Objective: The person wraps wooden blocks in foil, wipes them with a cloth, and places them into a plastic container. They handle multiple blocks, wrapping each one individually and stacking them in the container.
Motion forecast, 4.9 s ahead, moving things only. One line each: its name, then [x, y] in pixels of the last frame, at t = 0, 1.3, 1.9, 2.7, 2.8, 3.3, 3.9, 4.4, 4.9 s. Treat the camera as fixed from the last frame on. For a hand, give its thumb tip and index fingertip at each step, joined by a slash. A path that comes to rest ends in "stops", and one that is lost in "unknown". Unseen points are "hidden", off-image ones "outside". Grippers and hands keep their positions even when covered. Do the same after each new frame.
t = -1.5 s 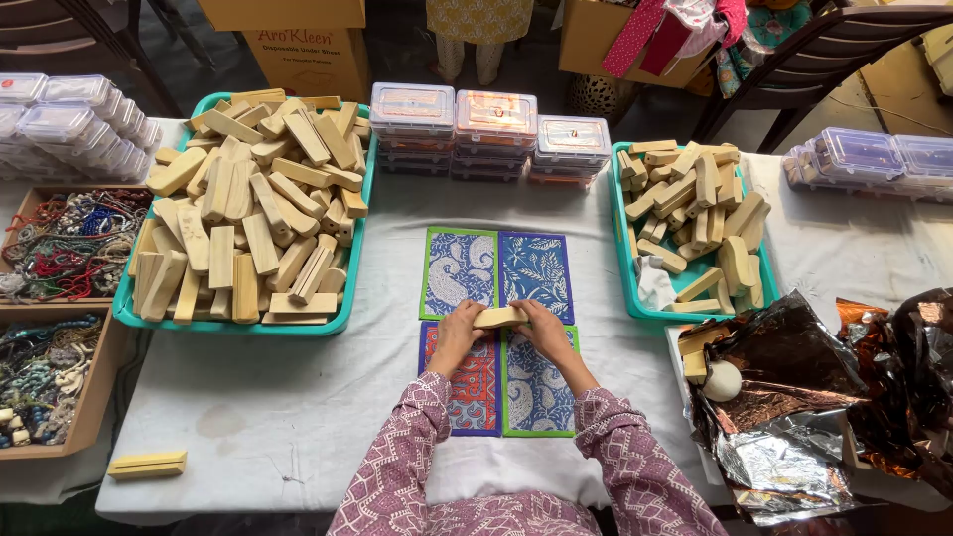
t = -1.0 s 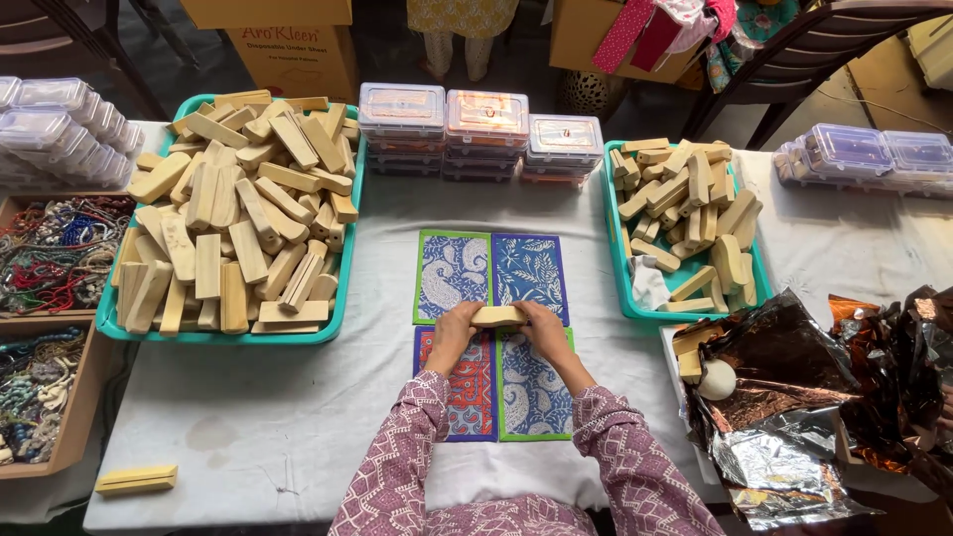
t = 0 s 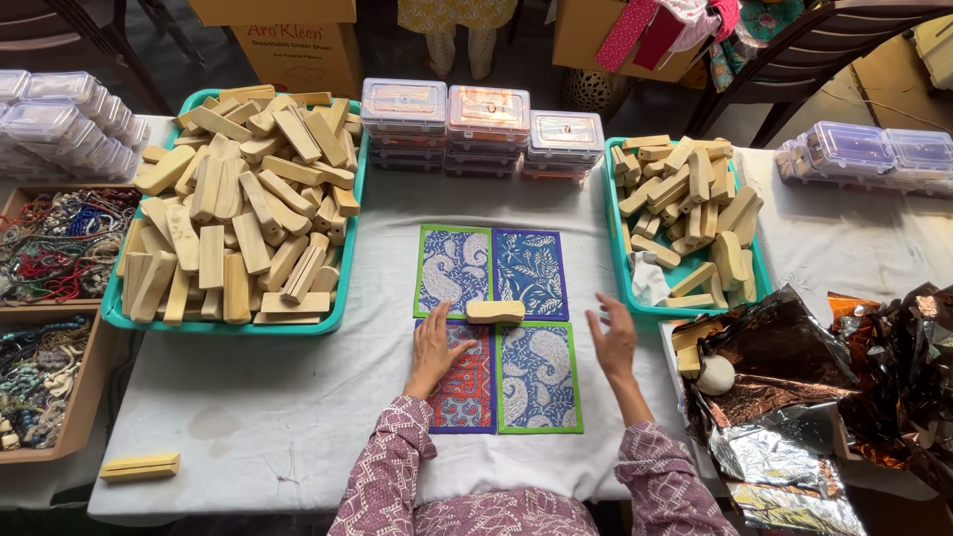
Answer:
pale wooden block: [496, 310] [496, 310] [496, 310] [496, 310] [496, 310] [493, 311] [489, 312] [540, 310] [506, 315]
copper and silver foil sheet: [774, 337] [780, 331] [775, 338] [626, 290] [580, 307] [521, 300] [477, 240] [461, 303] [464, 303]
left hand: [476, 342]/[446, 300] [478, 345]/[455, 315] [475, 345]/[454, 315] [498, 335]/[471, 298] [524, 337]/[493, 289] [478, 278]/[472, 254] [448, 232]/[454, 220] [492, 368]/[483, 341] [486, 339]/[460, 296]
right hand: [587, 310]/[599, 291] [725, 338]/[734, 339] [745, 337]/[748, 348] [575, 318]/[586, 311] [536, 338]/[532, 327] [495, 356]/[495, 327] [502, 327]/[504, 289] [546, 327]/[554, 301] [516, 327]/[518, 303]

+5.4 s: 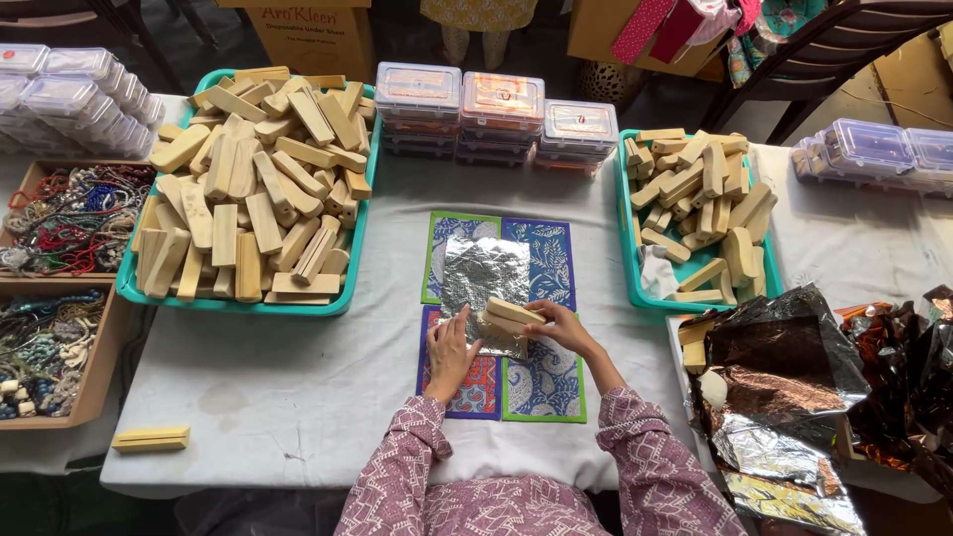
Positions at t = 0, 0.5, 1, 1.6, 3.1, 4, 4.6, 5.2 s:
copper and silver foil sheet: [485, 287] [487, 280] [486, 277] [505, 293] [487, 282] stops
left hand: [481, 342]/[465, 304] [483, 336]/[481, 301] [479, 336]/[478, 304] [490, 353]/[493, 337] [482, 311]/[477, 307] [486, 327]/[496, 307] [485, 323]/[490, 295] [482, 325]/[488, 292]
right hand: [525, 327]/[523, 309] [516, 326]/[510, 308] [512, 334]/[511, 303] [512, 331]/[515, 301] [512, 308]/[512, 307] [514, 304]/[511, 304] [506, 321]/[501, 291] [508, 323]/[502, 294]

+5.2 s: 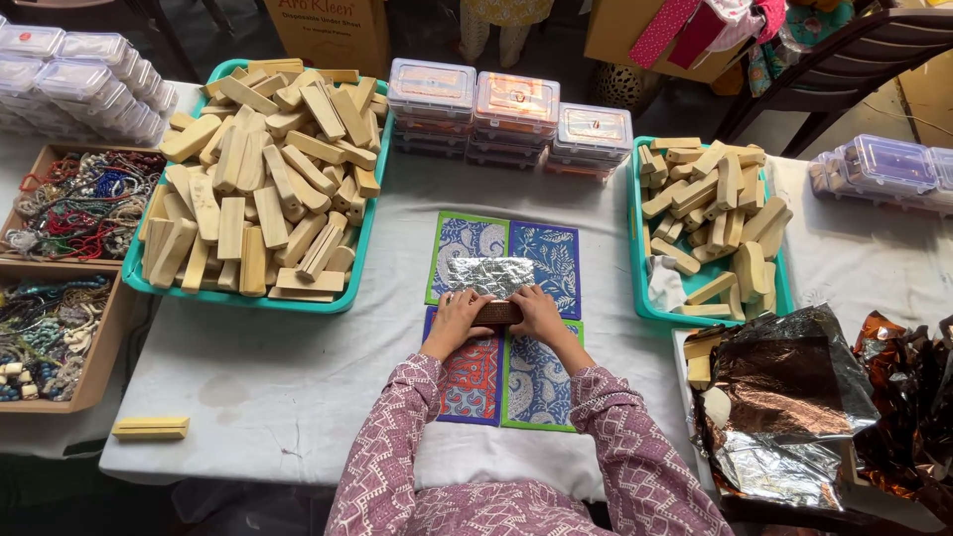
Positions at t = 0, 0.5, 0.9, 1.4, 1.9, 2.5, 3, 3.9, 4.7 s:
copper and silver foil sheet: [491, 287] [493, 290] [491, 291] [490, 289] [490, 293] [495, 300] [501, 300] [501, 316] [490, 312]
left hand: [486, 330]/[493, 297] [472, 284]/[446, 266] [475, 289]/[456, 282] [498, 307]/[489, 299] [472, 281]/[438, 259] [482, 312]/[481, 278] [484, 309]/[485, 280] [473, 319]/[487, 310] [471, 321]/[483, 310]
right hand: [512, 329]/[508, 299] [512, 330]/[509, 298] [511, 333]/[507, 299] [511, 334]/[507, 302] [511, 335]/[508, 302] [511, 333]/[509, 296] [520, 302]/[556, 248] [531, 314]/[519, 301] [498, 330]/[495, 304]

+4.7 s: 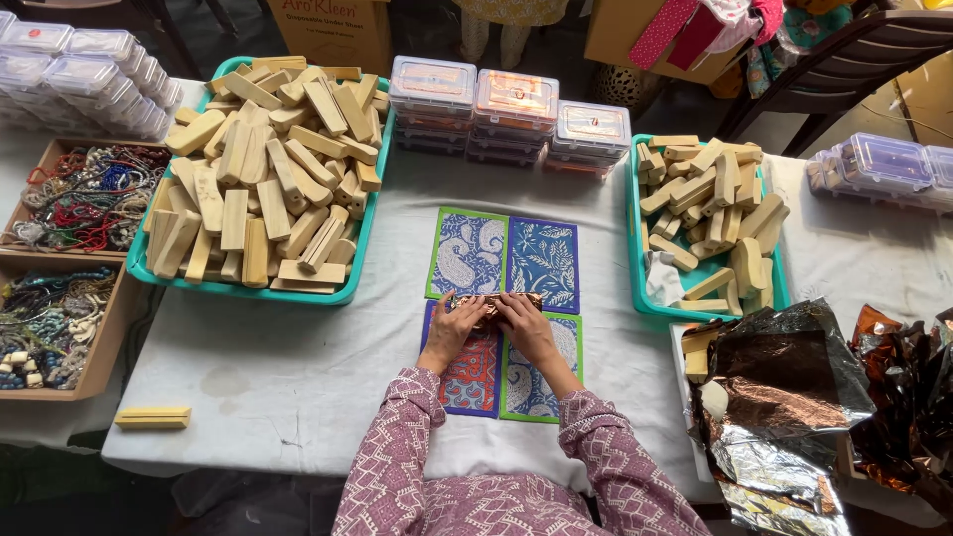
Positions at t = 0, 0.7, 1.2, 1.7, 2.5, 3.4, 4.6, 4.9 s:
copper and silver foil sheet: [493, 307] [485, 308] [492, 307] [498, 305] [504, 307] [513, 306] stops
left hand: [474, 316]/[487, 305] [456, 285]/[435, 286] [497, 326]/[489, 289] [487, 308]/[500, 295] [493, 310]/[500, 300] [488, 311]/[500, 300] stops
right hand: [501, 325]/[498, 300] [495, 331]/[493, 301] [502, 320]/[495, 299] [504, 313]/[500, 299] [510, 310]/[507, 300] [545, 288]/[564, 267] [697, 403]/[570, 402] [704, 485]/[567, 443]

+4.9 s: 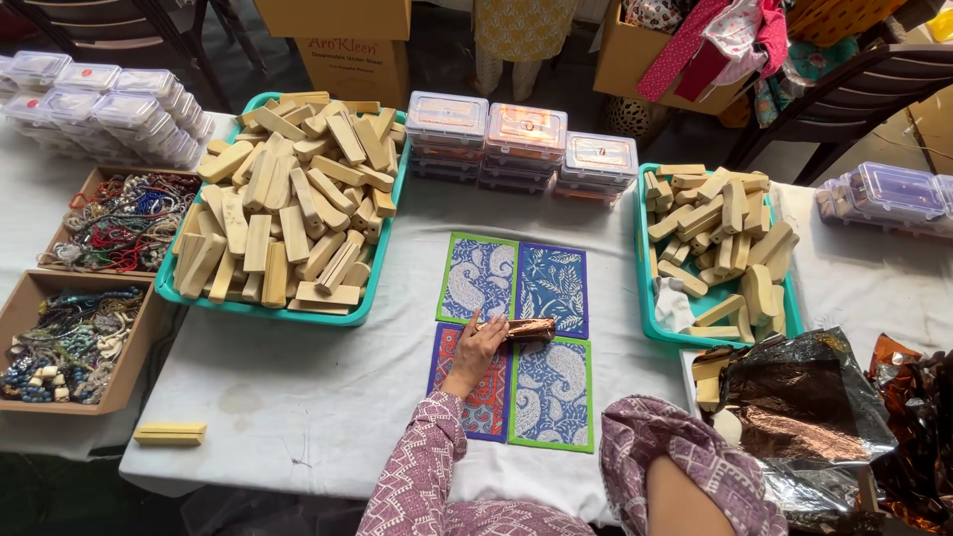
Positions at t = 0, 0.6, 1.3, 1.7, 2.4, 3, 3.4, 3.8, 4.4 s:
copper and silver foil sheet: [527, 329] [524, 326] [488, 282] [418, 242] [412, 242] [413, 242] [413, 251] stops
white cloth: [673, 305] [673, 305] [673, 305] [673, 305] [673, 305] [673, 305] [673, 305] [663, 283] [502, 334]
left hand: [496, 334]/[507, 323] [498, 334]/[505, 320] [471, 296]/[469, 288] [405, 253]/[404, 252] [403, 256]/[402, 247] [440, 274]/[424, 251] [521, 362]/[513, 333] [520, 360]/[513, 336] [507, 365]/[514, 339]
right hand: [707, 500]/[575, 457] [626, 477]/[585, 433] [518, 352]/[532, 327] [513, 364]/[529, 332] [512, 364]/[528, 333] [513, 365]/[529, 334] [591, 312]/[603, 293] [623, 290]/[651, 280] [676, 271]/[681, 261]

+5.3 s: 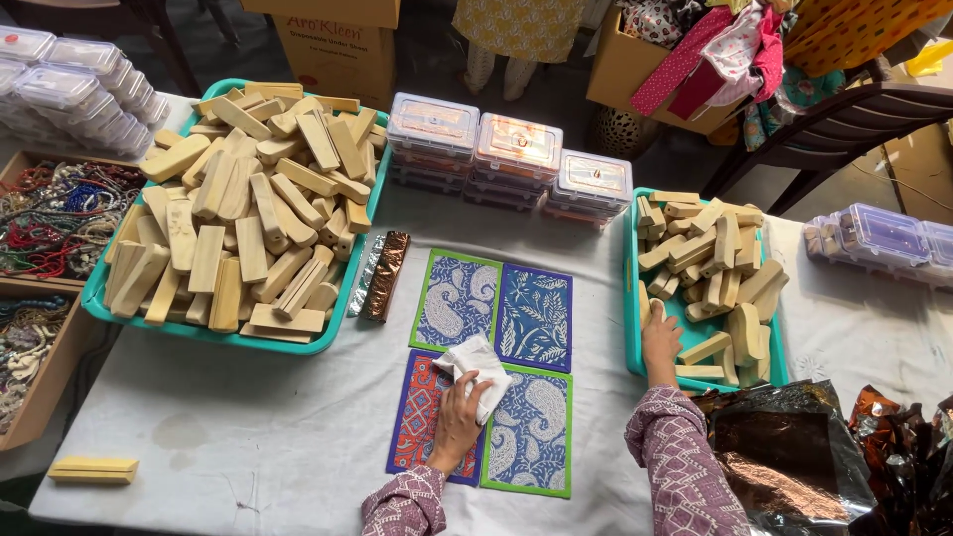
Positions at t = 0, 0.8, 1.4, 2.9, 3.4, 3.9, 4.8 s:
white cloth: [475, 371] [449, 380] [545, 387] [498, 391] [526, 365] [509, 377] [502, 402]
pale wooden block: [657, 310] [484, 349] [476, 363] [483, 363] [497, 394] [524, 353] [489, 363]
pale wooden block: hidden [507, 351] [503, 383] stops
left hand: [488, 411]/[488, 380] [456, 398]/[450, 384] [516, 414]/[527, 366] [488, 375]/[454, 327] [493, 382]/[492, 381] [507, 405]/[478, 355] [505, 411]/[472, 358]
right hand: [652, 322]/[657, 300] [495, 367]/[504, 332] [533, 365]/[517, 350] [503, 362]/[493, 353] [551, 340]/[541, 338] [526, 350]/[532, 334] [511, 367]/[500, 360]

